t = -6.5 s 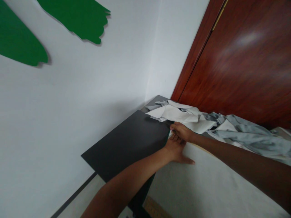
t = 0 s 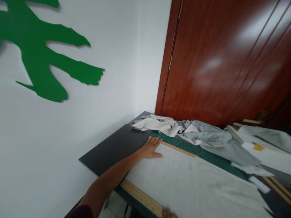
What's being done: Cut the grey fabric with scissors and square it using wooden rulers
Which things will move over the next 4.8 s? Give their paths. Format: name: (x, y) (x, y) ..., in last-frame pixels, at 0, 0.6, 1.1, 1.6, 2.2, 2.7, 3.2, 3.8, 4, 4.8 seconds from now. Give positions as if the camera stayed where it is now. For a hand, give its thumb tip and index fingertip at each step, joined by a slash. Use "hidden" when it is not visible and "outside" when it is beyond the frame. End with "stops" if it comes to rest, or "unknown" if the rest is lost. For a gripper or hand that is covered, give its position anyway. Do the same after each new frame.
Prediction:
left hand: (163, 158)/(162, 140) (165, 178)/(165, 158) (168, 217)/(164, 206) outside/(166, 204) outside/(166, 202) (165, 210)/(167, 198) (165, 208)/(167, 197) stops

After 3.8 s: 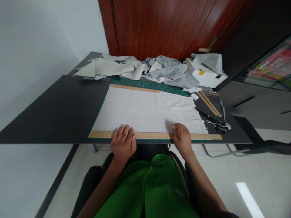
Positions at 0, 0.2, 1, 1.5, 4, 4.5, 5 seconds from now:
pink fabric marking pen: (173, 127) (174, 127) (173, 127) (174, 127) hidden hidden (86, 151)
left hand: (134, 136)/(134, 129) (134, 136)/(134, 129) (134, 136)/(135, 128) (134, 136)/(135, 129) (149, 153)/(135, 135) (147, 153)/(134, 134) unknown

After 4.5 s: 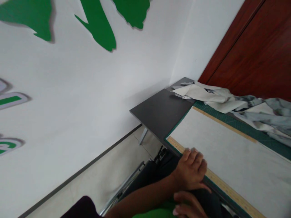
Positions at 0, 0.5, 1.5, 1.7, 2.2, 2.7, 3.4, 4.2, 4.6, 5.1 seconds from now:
pink fabric marking pen: hidden (172, 145) (168, 139) (168, 138) (170, 137) (167, 139) (196, 153) (266, 191) (281, 209) (256, 192)

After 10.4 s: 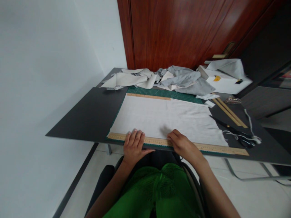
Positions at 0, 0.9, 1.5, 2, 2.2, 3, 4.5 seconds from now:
right hand: (172, 139)/(167, 140) (172, 138)/(167, 139) (173, 138)/(167, 138) (172, 137)/(168, 138) (172, 138)/(168, 140) (172, 138)/(168, 140) (178, 133)/(176, 135)

